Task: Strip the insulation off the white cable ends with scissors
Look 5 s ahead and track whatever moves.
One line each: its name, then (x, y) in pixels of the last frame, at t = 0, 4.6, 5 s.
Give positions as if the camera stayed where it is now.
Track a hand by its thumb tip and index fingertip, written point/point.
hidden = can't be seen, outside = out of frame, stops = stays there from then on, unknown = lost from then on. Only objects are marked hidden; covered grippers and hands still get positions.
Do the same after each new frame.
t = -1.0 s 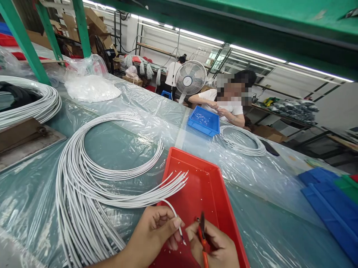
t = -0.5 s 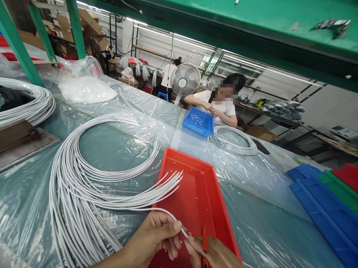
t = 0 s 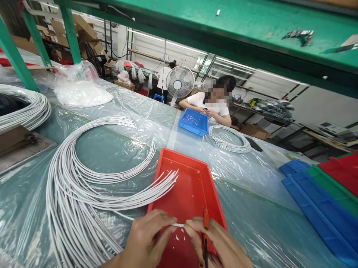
single white cable: (171, 224) (164, 208) (165, 212)
left hand: (173, 230)/(182, 225) (173, 210)/(172, 223) (173, 216)/(172, 228)

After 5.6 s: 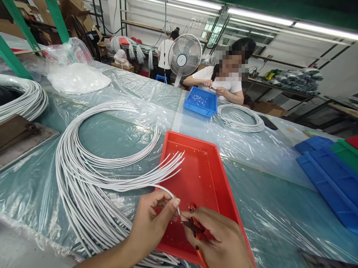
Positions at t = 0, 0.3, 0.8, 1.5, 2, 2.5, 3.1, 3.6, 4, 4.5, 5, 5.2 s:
orange-handled scissors: (195, 229) (187, 225) (209, 219) (205, 216) (224, 226) (218, 221) (216, 220) (214, 216) (215, 218) (214, 211) (214, 220) (213, 220)
single white cable: (170, 194) (170, 194) (171, 195) (171, 196) (182, 207) (182, 208) (183, 209) (181, 208) (182, 208) (183, 210) (181, 207) (182, 206)
left hand: (179, 198)/(178, 214) (180, 200)/(180, 214) (180, 199)/(181, 211) (180, 199)/(182, 203) (191, 226)/(201, 218) (188, 210)/(196, 211) (185, 212)/(197, 214) (188, 211)/(194, 213) (185, 213)/(195, 214) (189, 212)/(202, 219) (183, 210)/(192, 212) (182, 210)/(192, 211)
right hand: (191, 224)/(184, 228) (194, 227)/(195, 234) (190, 218)/(188, 221) (185, 211)/(183, 210) (202, 214)/(202, 217) (196, 213)/(195, 210) (192, 214)/(199, 219) (193, 208)/(197, 214) (191, 213)/(192, 208) (196, 208)/(192, 208) (188, 214)/(190, 208) (190, 212)/(192, 211)

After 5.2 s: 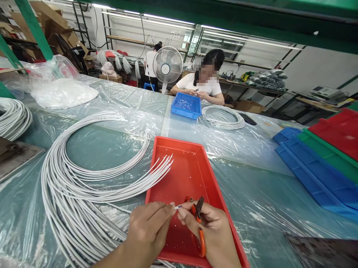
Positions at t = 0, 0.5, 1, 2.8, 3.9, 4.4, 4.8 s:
single white cable: (169, 209) (168, 211) (168, 211) (162, 199) (161, 198) (160, 197) (162, 201)
left hand: (169, 212)/(178, 212) (172, 213)/(181, 213) (174, 211)/(182, 215) (171, 203)/(172, 216) (171, 207)/(168, 219) (169, 204)/(168, 218) (172, 207)/(173, 222)
right hand: (177, 214)/(179, 212) (178, 214)/(184, 219) (179, 213)/(183, 216) unknown

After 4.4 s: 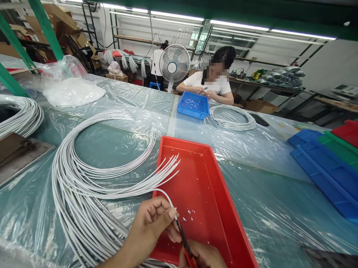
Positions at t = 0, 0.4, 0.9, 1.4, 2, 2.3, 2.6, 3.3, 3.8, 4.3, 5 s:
orange-handled scissors: hidden hidden (216, 240) (218, 227) (212, 223) (210, 222) (209, 221) (207, 220) (206, 217) (208, 221) (203, 226)
single white cable: (168, 198) (170, 202) (181, 211) (183, 215) (182, 214) (181, 214) stops
left hand: (178, 207)/(177, 221) (181, 210)/(181, 225) (178, 215)/(187, 209) (185, 220)/(196, 220) (180, 220)/(192, 217) (179, 219)/(191, 217) (180, 218)/(191, 216) (179, 215)/(187, 213) (178, 217)/(188, 215) (181, 216)/(191, 228) (180, 219)/(188, 215)

